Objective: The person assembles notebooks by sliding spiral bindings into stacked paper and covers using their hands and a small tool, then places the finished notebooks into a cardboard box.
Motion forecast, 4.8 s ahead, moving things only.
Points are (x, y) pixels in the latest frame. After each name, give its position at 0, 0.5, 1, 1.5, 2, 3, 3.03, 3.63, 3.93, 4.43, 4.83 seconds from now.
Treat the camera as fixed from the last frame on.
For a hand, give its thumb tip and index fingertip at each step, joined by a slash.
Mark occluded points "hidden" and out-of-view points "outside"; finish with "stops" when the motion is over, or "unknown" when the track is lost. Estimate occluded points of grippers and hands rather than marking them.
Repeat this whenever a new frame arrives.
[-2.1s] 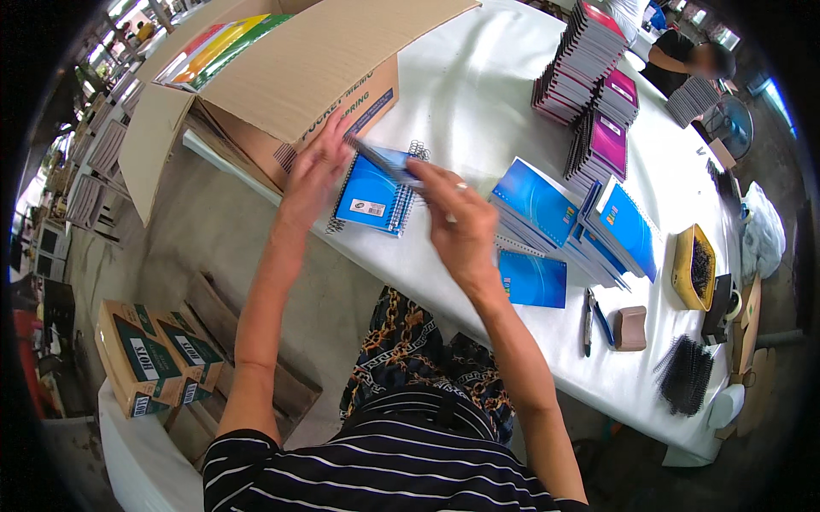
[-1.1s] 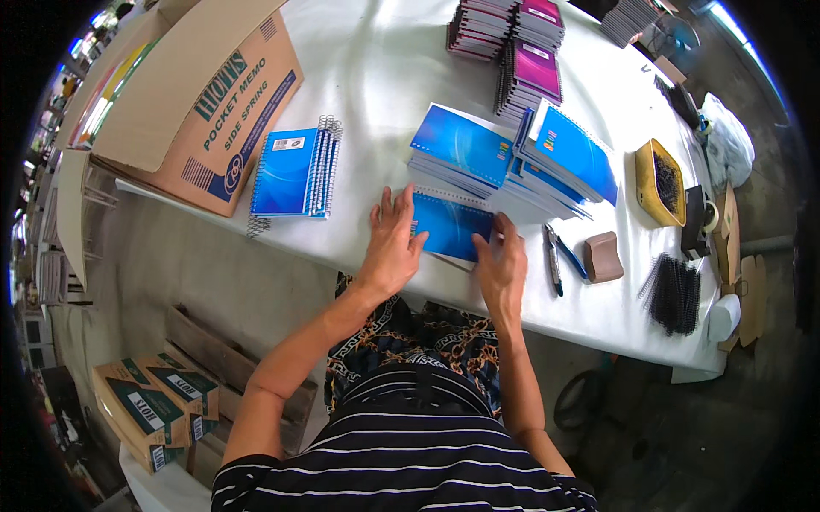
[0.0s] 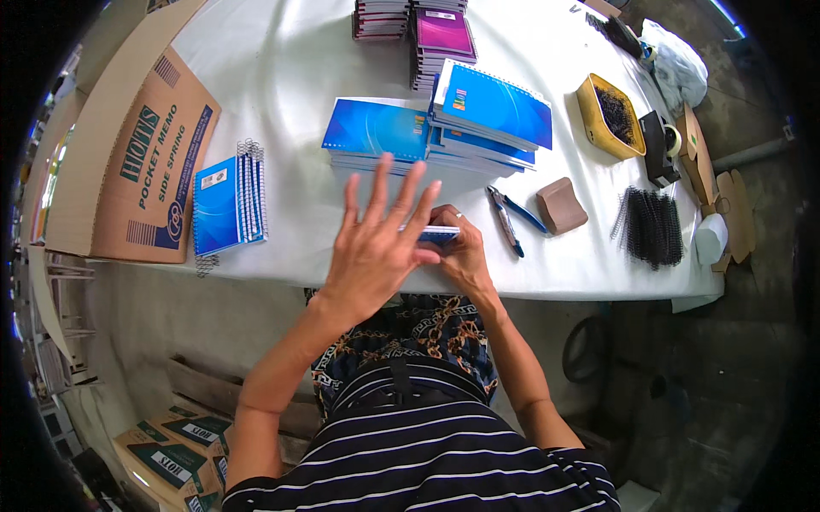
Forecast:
blue spiral notebook: (413, 234) (411, 233) (411, 236) (406, 236) (400, 235) (391, 238) (390, 238) (393, 243) (394, 256) (380, 238) (390, 229)
black spiral coil: hidden hidden hidden (621, 223) (499, 229) (485, 233) (485, 233) (470, 246) (474, 265) (470, 252) (462, 243)
brown block tool: (561, 206) (561, 206) (561, 206) (561, 206) (561, 206) (561, 206) (561, 206) (561, 206) (556, 201) (456, 236) (454, 220)
left hand: (424, 243)/(429, 179) (435, 239)/(445, 197) (427, 240)/(448, 194) (424, 241)/(438, 190) (428, 237)/(441, 191) (427, 236)/(436, 188) (426, 237)/(436, 189) (430, 256)/(453, 220) (430, 270)/(457, 226) (394, 251)/(402, 212) (396, 238)/(403, 189)
right hand: (414, 250)/(426, 229) (513, 242)/(531, 190) (623, 194)/(635, 198) (622, 187)/(625, 187) (479, 229)/(474, 208) (458, 235)/(461, 222) (458, 233)/(461, 220) (511, 228)/(502, 208) (549, 228)/(562, 194) (492, 251)/(454, 231) (493, 233)/(446, 217)

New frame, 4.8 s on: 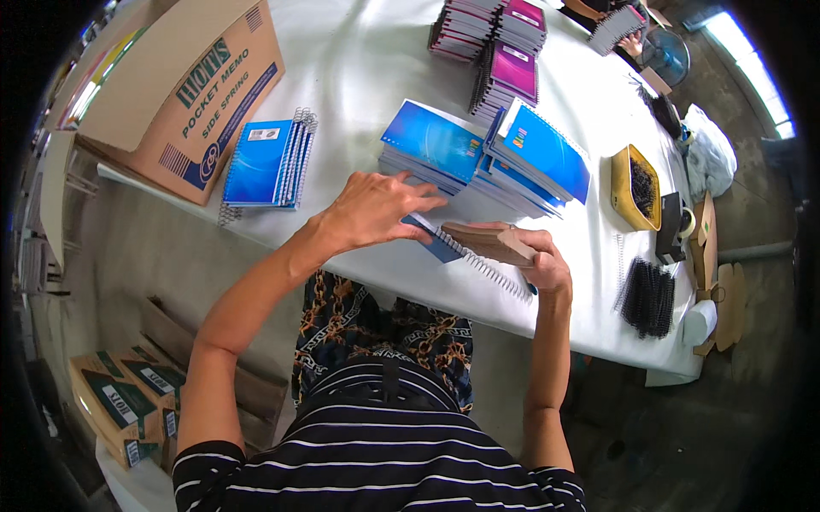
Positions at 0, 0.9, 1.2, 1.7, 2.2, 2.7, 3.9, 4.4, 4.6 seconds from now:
blue spiral notebook: (425, 234) (426, 229) (426, 230) (433, 229) (434, 219) (444, 235) (255, 160) stops
black spiral coil: (484, 266) (471, 253) (461, 250) (448, 231) (451, 215) (460, 233) (280, 155) stops
brown block tool: (488, 242) (480, 229) (463, 226) (452, 214) (579, 261) (591, 269) stops
blue-handled pliers: (532, 253) (532, 253) (532, 253) (532, 253) (532, 253) (494, 279) (480, 237) (506, 249) (506, 249)
left hand: (423, 245)/(442, 202) (421, 231)/(410, 146) (418, 226)/(411, 152) (419, 223)/(414, 154) (419, 227)/(431, 198) (438, 254)/(442, 212) (283, 214)/(275, 161) (360, 217)/(364, 176) (376, 214)/(381, 171)
right hand: (518, 263)/(476, 239) (506, 250)/(467, 223) (481, 242)/(458, 218) (476, 232)/(455, 208) (575, 281)/(586, 258) (486, 292)/(495, 261) (473, 228)/(478, 208) (439, 170)/(430, 148) (436, 173)/(427, 150)

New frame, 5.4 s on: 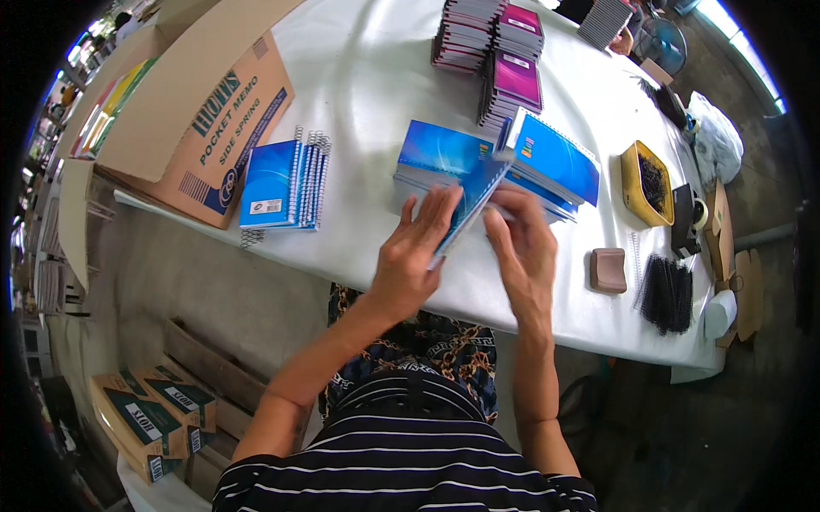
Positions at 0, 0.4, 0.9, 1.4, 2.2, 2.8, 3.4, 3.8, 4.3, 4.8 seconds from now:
blue spiral notebook: (470, 209) (444, 267) (456, 270) (448, 265) (441, 261) (439, 257) (438, 256) stops
black spiral coil: hidden hidden hidden (644, 265) (563, 278) (517, 275) (522, 269) (526, 265) stops
left hand: (447, 245)/(456, 195) (437, 273)/(425, 197) (470, 292)/(485, 215) (465, 283)/(492, 243) (467, 274)/(490, 235) (472, 268)/(490, 232) (470, 271)/(486, 235) (472, 275)/(484, 242) (471, 261)/(486, 227) (464, 259)/(487, 228)
right hand: (475, 221)/(504, 194) (454, 277)/(471, 255) (451, 280)/(461, 265) (639, 261)/(652, 264) (550, 262)/(549, 251) (501, 270)/(495, 265) (501, 265)/(494, 258) (501, 277)/(493, 266) (493, 266)/(498, 253) (487, 266)/(494, 248)

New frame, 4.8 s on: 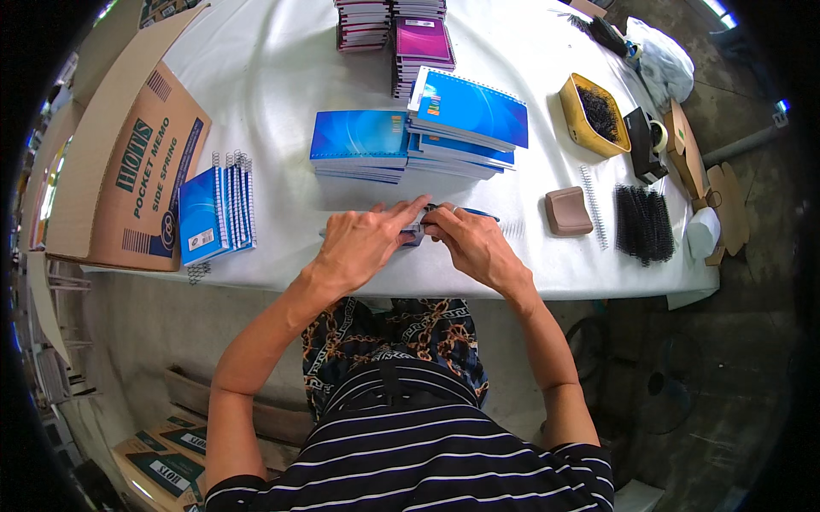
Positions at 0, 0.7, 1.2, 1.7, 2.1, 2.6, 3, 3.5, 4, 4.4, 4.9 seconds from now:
blue spiral notebook: (375, 236) (368, 252) (362, 253) (365, 240) (381, 237) (382, 235) (379, 234) (384, 231) (385, 227) (385, 234) (357, 217)
black spiral coil: (471, 228) (461, 259) (457, 270) (447, 260) (444, 248) (433, 244) (420, 242) (406, 227) (396, 227) (399, 226) (373, 207)
brown block tool: (569, 211) (566, 204) (443, 244) (420, 232) (413, 219) (404, 219) (397, 214) (388, 207) (374, 210) (518, 206) (548, 225)
left hand: (404, 238)/(419, 200) (406, 261)/(427, 237) (385, 267)/(396, 223) (387, 256)/(386, 209) (378, 243)/(384, 185) (375, 241)/(356, 160) (371, 235)/(346, 162) (363, 228)/(342, 161) (361, 229)/(336, 163) (355, 238)/(363, 202) (359, 233)/(353, 193)
right hand: (429, 239)/(431, 219) (529, 223)/(550, 203) (475, 251)/(445, 231) (447, 241)/(418, 226) (434, 226)/(407, 213) (447, 221)/(406, 207) (424, 216)/(392, 206) (413, 214)/(381, 199) (390, 216)/(373, 202) (517, 225)/(510, 196) (455, 232)/(456, 201)

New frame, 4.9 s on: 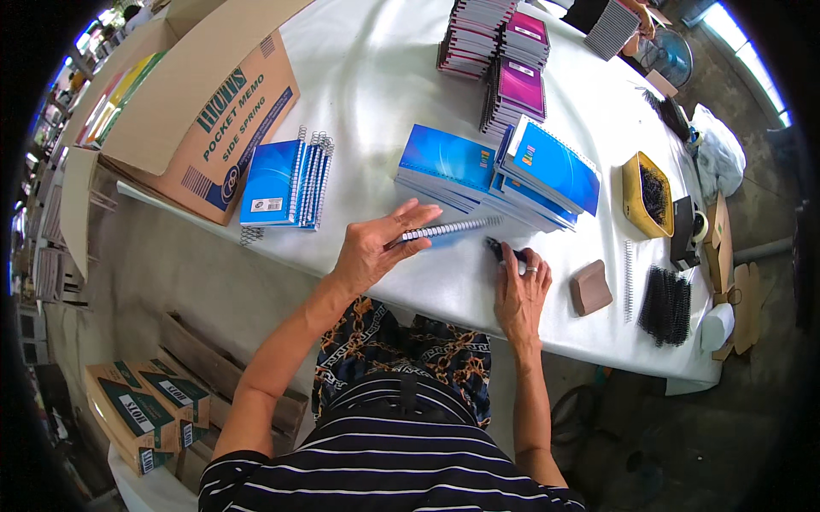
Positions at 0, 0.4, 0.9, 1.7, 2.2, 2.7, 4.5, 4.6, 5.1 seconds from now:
blue spiral notebook: (433, 234) (435, 223) (417, 212) (264, 182) (283, 187) (275, 184) stops
black spiral coil: (448, 229) (449, 225) (430, 218) (294, 175) (315, 182) (304, 179) stops
blue-handled pliers: (506, 257) (458, 290) (473, 276) (509, 265) stops
left hand: (428, 249)/(434, 211) (435, 248)/(447, 212) (405, 243)/(424, 206) (247, 158)/(253, 136) (269, 181)/(256, 150) (359, 209)/(360, 159) (394, 208)/(382, 151) stops
right hand: (503, 272)/(512, 244) (445, 297)/(454, 265) (483, 280)/(472, 265) (263, 215)/(260, 188) (432, 178)/(436, 152) (441, 194)/(430, 162) (437, 179)/(433, 164) (435, 183)/(432, 166) (439, 175)/(436, 163)

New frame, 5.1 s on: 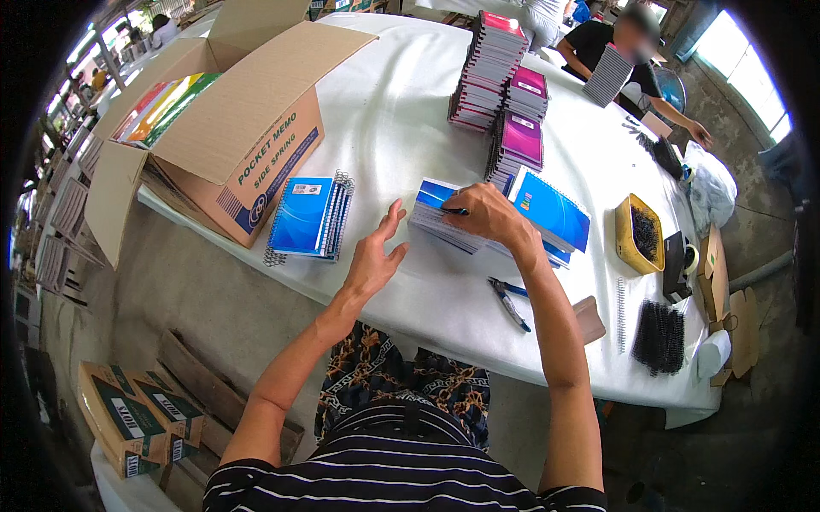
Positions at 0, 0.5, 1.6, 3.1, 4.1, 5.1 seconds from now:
blue unbound notebook: (452, 205) (453, 204) (451, 210) (439, 295) stops
left hand: (405, 247)/(397, 195) (410, 240)/(401, 188) (433, 207)/(417, 156) (436, 294)/(400, 219) (428, 286)/(409, 239) (427, 285)/(406, 237)
right hand: (448, 218)/(446, 207) (449, 218)/(424, 201) (454, 204)/(445, 171) (446, 311)/(462, 289) (445, 343)/(459, 328) (454, 338)/(473, 315)

